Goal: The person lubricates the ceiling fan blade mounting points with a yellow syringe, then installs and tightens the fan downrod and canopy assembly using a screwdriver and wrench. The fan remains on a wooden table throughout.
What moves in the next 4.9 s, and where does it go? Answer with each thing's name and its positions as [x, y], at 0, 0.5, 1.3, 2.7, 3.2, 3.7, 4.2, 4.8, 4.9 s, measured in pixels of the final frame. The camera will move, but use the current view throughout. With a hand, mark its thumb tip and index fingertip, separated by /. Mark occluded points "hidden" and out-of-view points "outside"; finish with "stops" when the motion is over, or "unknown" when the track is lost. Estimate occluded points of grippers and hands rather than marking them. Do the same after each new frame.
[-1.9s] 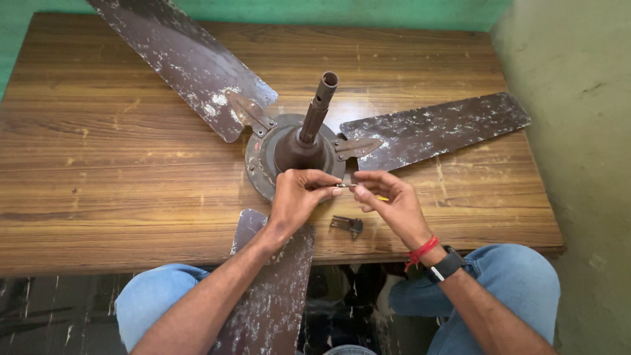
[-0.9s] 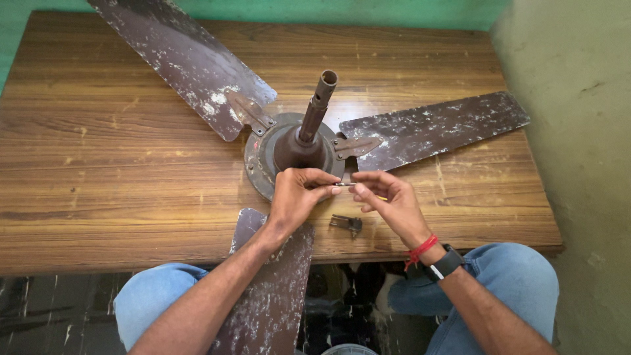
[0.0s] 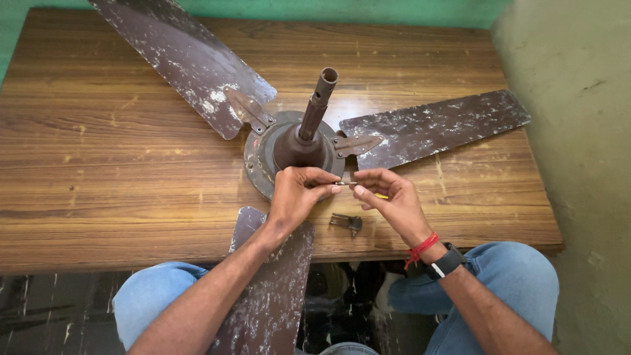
dark metal fan shackle bracket: [347, 222] [347, 222] [347, 222] [355, 226] [333, 51] [341, 42] [357, 51] [351, 58] [351, 61]
metal bolt: [345, 183] [345, 182] [346, 182] [386, 178] [394, 170] [390, 164] [385, 165] stops
small metal nut: [355, 183] [361, 182] hidden [352, 204] stops
left hand: [337, 188]/[336, 178] [336, 187]/[336, 175] [337, 188]/[339, 175] [338, 229]/[341, 223] [340, 88]/[330, 53] [347, 77]/[335, 39] [356, 77]/[345, 38] [352, 86]/[341, 51] [352, 87]/[341, 52]
right hand: [359, 191]/[356, 176] [364, 190]/[362, 178] [352, 210]/[353, 200] [394, 171]/[385, 163] [401, 170]/[401, 155] [392, 173]/[390, 155] [387, 173]/[387, 157] stops

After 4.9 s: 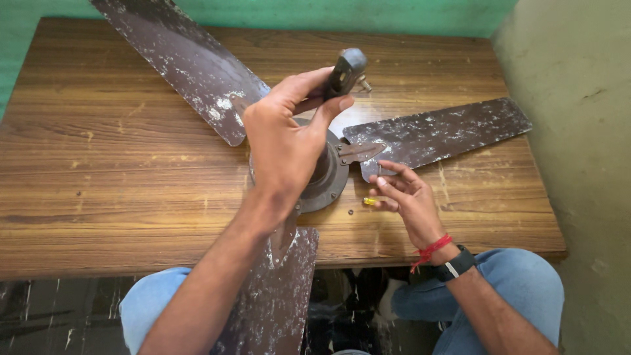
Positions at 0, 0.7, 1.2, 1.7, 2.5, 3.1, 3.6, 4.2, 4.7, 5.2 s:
metal bolt: [380, 172] [363, 127] [338, 114] [342, 113] [344, 113] [337, 109] [328, 107] [320, 102] stops
left hand: [347, 99]/[337, 65] [330, 108]/[336, 62] [328, 105]/[329, 62] [329, 105]/[330, 64] [328, 103]/[332, 64] [331, 106]/[335, 69] [331, 115]/[332, 71] [341, 110]/[334, 67] [333, 75]/[322, 63] [307, 62]/[311, 61]
right hand: [381, 182]/[379, 163] [372, 148]/[369, 123] [358, 137]/[353, 110] [364, 134]/[357, 109] [366, 131]/[361, 107] [356, 122]/[352, 100] [348, 112]/[355, 90] [353, 202]/[349, 193] [360, 210]/[353, 210] [362, 211]/[356, 207]

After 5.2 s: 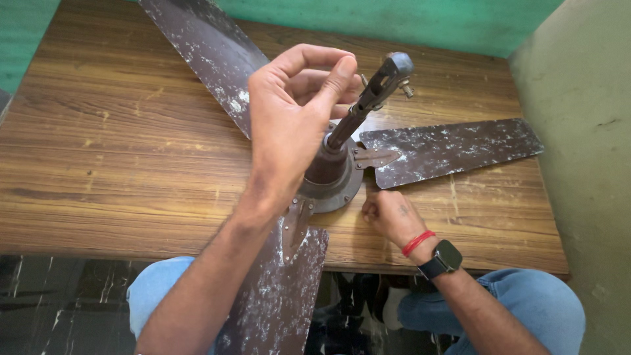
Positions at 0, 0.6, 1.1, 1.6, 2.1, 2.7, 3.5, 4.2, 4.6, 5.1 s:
small metal nut: hidden [357, 202] [410, 142] [350, 69] [357, 69] [359, 73] stops
left hand: [351, 61]/[353, 61] [366, 80]/[364, 71] [404, 153]/[410, 141] [347, 77]/[347, 61] [349, 72]/[352, 63] [354, 76]/[357, 64] [356, 83]/[365, 61] [361, 72]/[365, 74] [359, 82]/[370, 63] [349, 74]/[366, 48]
right hand: [370, 215]/[364, 211] [360, 204]/[360, 197] [399, 156]/[408, 146] [390, 121]/[405, 91] [381, 109]/[387, 94] stops

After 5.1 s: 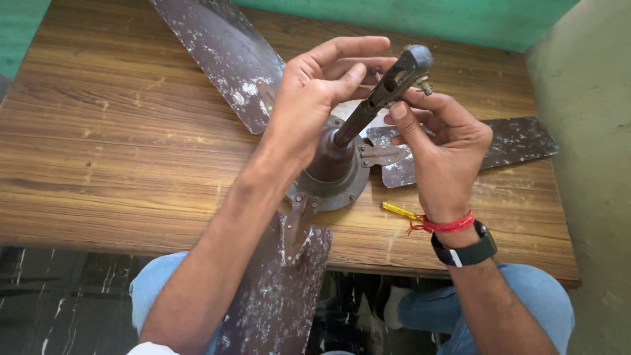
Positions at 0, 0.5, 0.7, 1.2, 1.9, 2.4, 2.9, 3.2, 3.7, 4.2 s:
left hand: [364, 70]/[384, 43] [347, 43]/[371, 71] [339, 39]/[381, 77] [331, 32]/[380, 77] [336, 28]/[388, 73] [341, 25]/[389, 72] [335, 33]/[380, 71] [361, 54]/[380, 72] [371, 76]/[381, 74] [360, 61]/[375, 76]
right hand: [396, 107]/[401, 92] [397, 111]/[407, 96] [397, 111]/[410, 102] [395, 116]/[404, 104] [393, 121]/[408, 97] [392, 117]/[404, 100] [354, 140]/[391, 93] [348, 146]/[390, 92] [352, 146]/[390, 102] [352, 147]/[390, 104]

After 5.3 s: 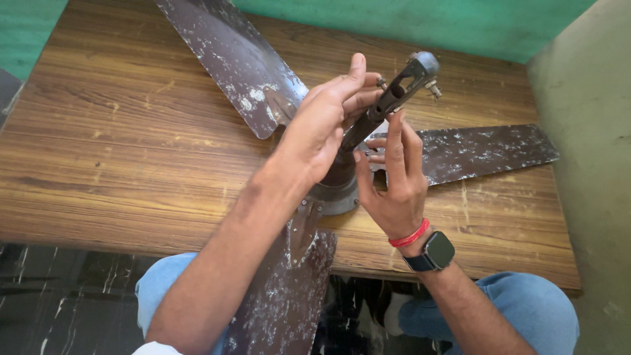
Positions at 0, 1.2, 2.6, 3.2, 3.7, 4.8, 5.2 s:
left hand: [358, 58]/[383, 79] [361, 52]/[392, 82] [368, 58]/[390, 84] [370, 60]/[392, 86] [370, 64]/[391, 89] [382, 78]/[390, 93] [379, 78]/[390, 84]

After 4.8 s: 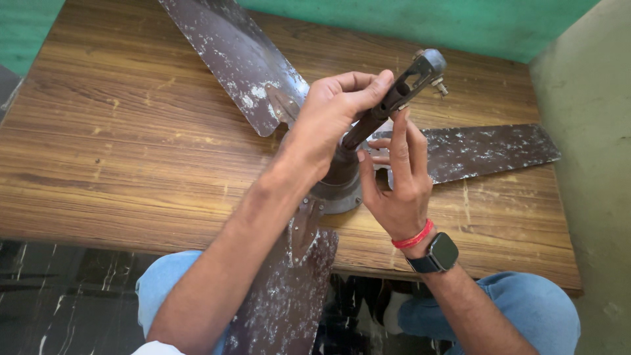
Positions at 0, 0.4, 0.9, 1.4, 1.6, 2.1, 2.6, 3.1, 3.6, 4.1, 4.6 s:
metal bolt: [398, 97] [398, 96] [397, 110] [404, 108] [404, 109] [405, 106] [408, 108] stops
left hand: [386, 75]/[394, 92] [383, 75]/[394, 82] [386, 79]/[398, 80] [389, 81]/[400, 83] [392, 81]/[400, 83] [390, 79]/[396, 86] [389, 85]/[397, 88] [390, 88]/[397, 88] [388, 93]/[406, 74] [378, 95]/[397, 75] [374, 94]/[397, 72]
right hand: [364, 150]/[401, 108] [365, 151]/[402, 107] [365, 151]/[406, 107] [388, 137]/[421, 107] [393, 123]/[412, 109] [391, 112]/[403, 117] [396, 113]/[408, 117] [401, 111]/[394, 125] [397, 114]/[408, 112] [403, 110]/[413, 118] [401, 108]/[413, 120]

